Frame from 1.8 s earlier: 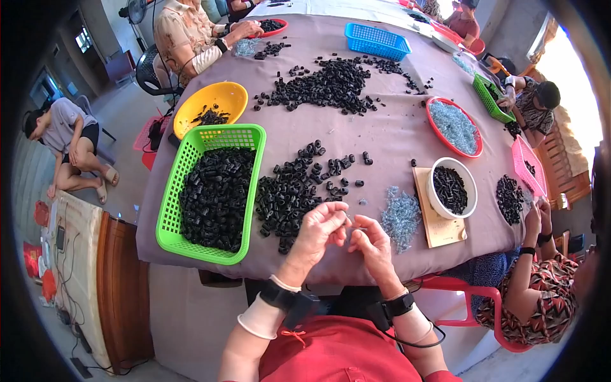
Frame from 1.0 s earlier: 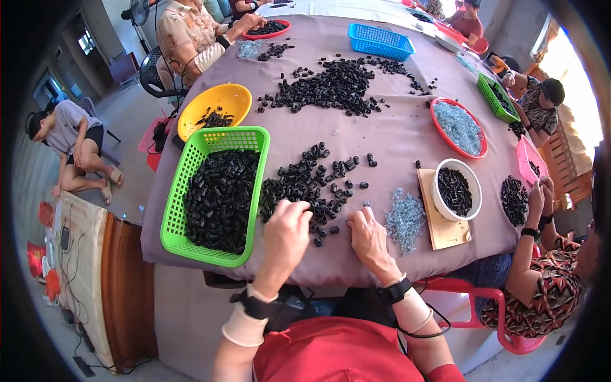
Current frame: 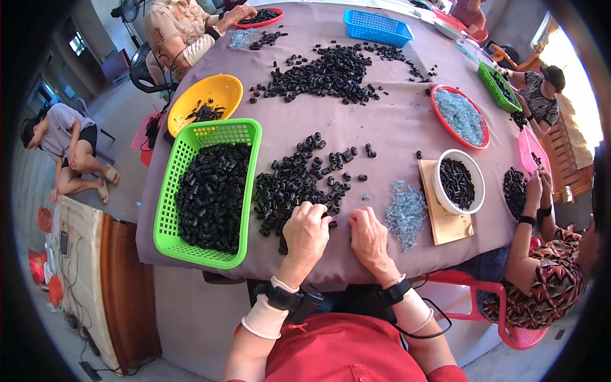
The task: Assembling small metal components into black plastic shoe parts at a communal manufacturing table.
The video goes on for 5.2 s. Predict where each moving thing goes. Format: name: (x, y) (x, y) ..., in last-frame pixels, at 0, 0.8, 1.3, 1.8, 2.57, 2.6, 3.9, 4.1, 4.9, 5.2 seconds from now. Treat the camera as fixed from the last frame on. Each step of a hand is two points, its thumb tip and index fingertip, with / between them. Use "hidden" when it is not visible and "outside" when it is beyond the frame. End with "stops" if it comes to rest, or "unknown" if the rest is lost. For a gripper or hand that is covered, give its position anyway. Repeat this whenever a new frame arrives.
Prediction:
small black plastic cap: hidden (332, 241) (321, 239) (309, 238) (327, 241) (328, 242) (342, 245) (350, 246) hidden hidden
left hand: (326, 218)/(323, 212) (335, 245)/(332, 239) (320, 244)/(319, 239) (310, 244)/(311, 236) (323, 240)/(325, 235) (324, 241)/(326, 237) (342, 244)/(340, 235) (349, 246)/(345, 236) (285, 216)/(283, 209) (215, 184)/(201, 175)
right hand: (353, 221)/(355, 216) (344, 241)/(342, 237) (330, 251)/(317, 240) (329, 222)/(318, 218) (337, 244)/(333, 236) (337, 244)/(334, 237) (343, 252)/(339, 243) (350, 252)/(344, 244) (352, 243)/(352, 234) (373, 216)/(374, 213)

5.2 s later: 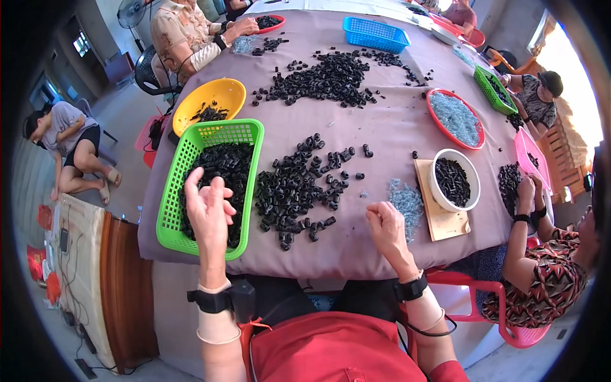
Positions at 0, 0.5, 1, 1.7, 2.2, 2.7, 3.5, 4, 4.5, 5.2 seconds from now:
small bluish metal spring: (364, 195) (364, 195) (366, 207) (370, 224) (371, 220) hidden hidden (368, 216) hidden hidden
left hand: (218, 178)/(205, 169) (319, 239)/(317, 236) (336, 237)/(335, 233) (368, 225)/(367, 223) (367, 220)/(366, 220) (366, 216)/(363, 220) (362, 209)/(359, 218) (364, 217)/(366, 218) (362, 215)/(360, 224) (318, 235)/(311, 229)
right hand: (370, 213)/(371, 211) (370, 201)/(372, 196) (369, 204)/(369, 200) (376, 226)/(377, 224) (378, 218)/(376, 217) (371, 222)/(370, 218) (372, 214)/(371, 209) (370, 220)/(370, 212) (365, 224)/(365, 218) (344, 234)/(345, 232)

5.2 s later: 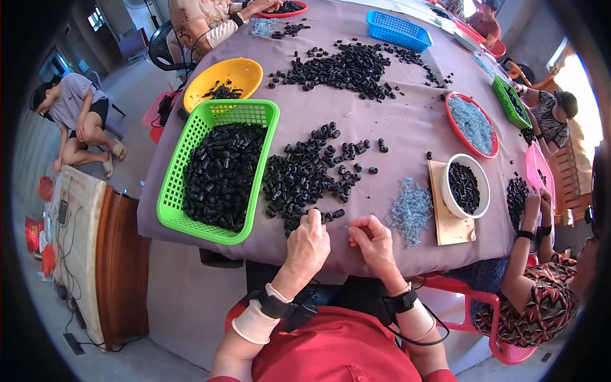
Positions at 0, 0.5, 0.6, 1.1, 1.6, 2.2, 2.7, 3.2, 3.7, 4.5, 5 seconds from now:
small black plastic cap: hidden (335, 233) (335, 234) (327, 231) (321, 234) (314, 239) (283, 235) (285, 233) (286, 230) (318, 227) (337, 226)
small black plastic insert: hidden hidden hidden hidden hidden hidden hidden hidden hidden (325, 228) (341, 226)
left hand: (324, 227)/(317, 220) (332, 238)/(335, 229) (333, 239)/(335, 230) (321, 227)/(325, 218) (315, 229)/(320, 226) (310, 235)/(315, 232) (275, 231)/(281, 227) (277, 230)/(283, 226) (278, 227)/(283, 223) (311, 222)/(315, 218) (332, 220)/(334, 214)
right hand: (350, 229)/(352, 227) (346, 232)/(347, 228) (346, 235)/(346, 231) (339, 241)/(338, 237) (328, 242)/(330, 236) (316, 245)/(320, 239) (300, 217)/(292, 214) (291, 215)/(293, 211) (291, 215)/(297, 207) (330, 231)/(327, 225) (344, 229)/(344, 224)

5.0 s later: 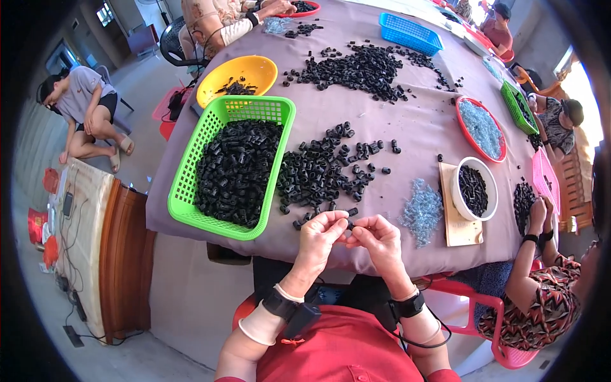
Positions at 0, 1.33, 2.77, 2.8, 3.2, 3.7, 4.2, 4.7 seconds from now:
small black plastic cap: (348, 226) (365, 231) hidden hidden hidden hidden hidden hidden
left hand: (344, 220)/(345, 214) (361, 229)/(359, 219) (358, 213)/(356, 208) (358, 211)/(356, 206) (358, 219)/(360, 216) (358, 223)/(358, 219) (358, 225)/(363, 218) (361, 229)/(361, 221)
right hand: (356, 229)/(356, 224) (360, 239)/(358, 226) (369, 229)/(369, 225) (369, 229)/(369, 225) (370, 209)/(368, 203) (359, 197)/(358, 192) (344, 184)/(340, 179) (373, 187)/(372, 180)

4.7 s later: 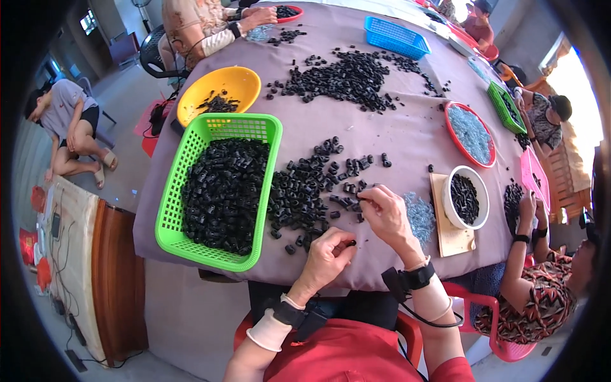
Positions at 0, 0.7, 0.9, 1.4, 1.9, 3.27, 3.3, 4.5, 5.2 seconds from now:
small black plastic cap: (351, 243) (363, 246) (363, 243) (364, 244) (364, 246) (367, 247) (367, 247) hidden hidden
small black plastic insert: (360, 199) (376, 228) (371, 235) (371, 238) (368, 238) hidden hidden hidden hidden
left hand: (354, 247)/(354, 240) (366, 250)/(365, 240) (365, 247)/(363, 238) (365, 247)/(365, 239) (368, 250)/(368, 247) (365, 249)/(368, 242) (366, 249)/(369, 242) (358, 238)/(356, 233) (360, 246)/(356, 232)
right hand: (365, 205)/(364, 198) (378, 233)/(379, 225) (372, 239)/(373, 233) (372, 244)/(372, 235) (368, 243)/(369, 236) (372, 248)/(372, 247) (372, 248)/(372, 248) (353, 255)/(353, 237) (359, 249)/(356, 242)

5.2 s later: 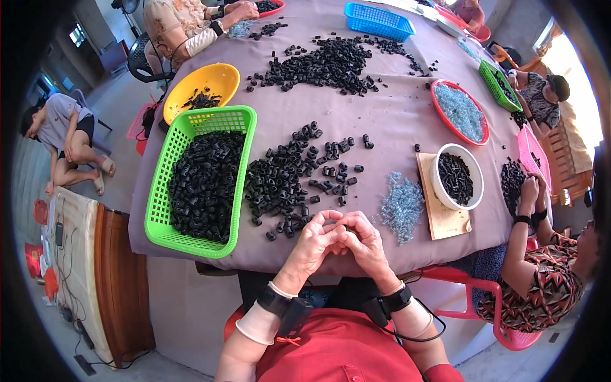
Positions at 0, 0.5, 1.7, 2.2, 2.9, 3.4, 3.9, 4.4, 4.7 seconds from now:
small black plastic cap: hidden hidden (347, 213) (336, 228) (337, 233) (324, 235) (327, 233) stops
left hand: (342, 230)/(339, 216) (228, 176)/(229, 171) (350, 215)/(346, 204) (338, 233)/(339, 224) (331, 230)/(334, 226) (316, 230)/(321, 227) (319, 230)/(324, 226) stops
right hand: (340, 233)/(338, 226) (360, 228)/(359, 225) (370, 227)/(374, 226) (351, 234)/(352, 230) (339, 238)/(343, 234) (322, 198)/(315, 193) (313, 194)/(310, 190) (338, 231)/(337, 224) (336, 237)/(335, 231)

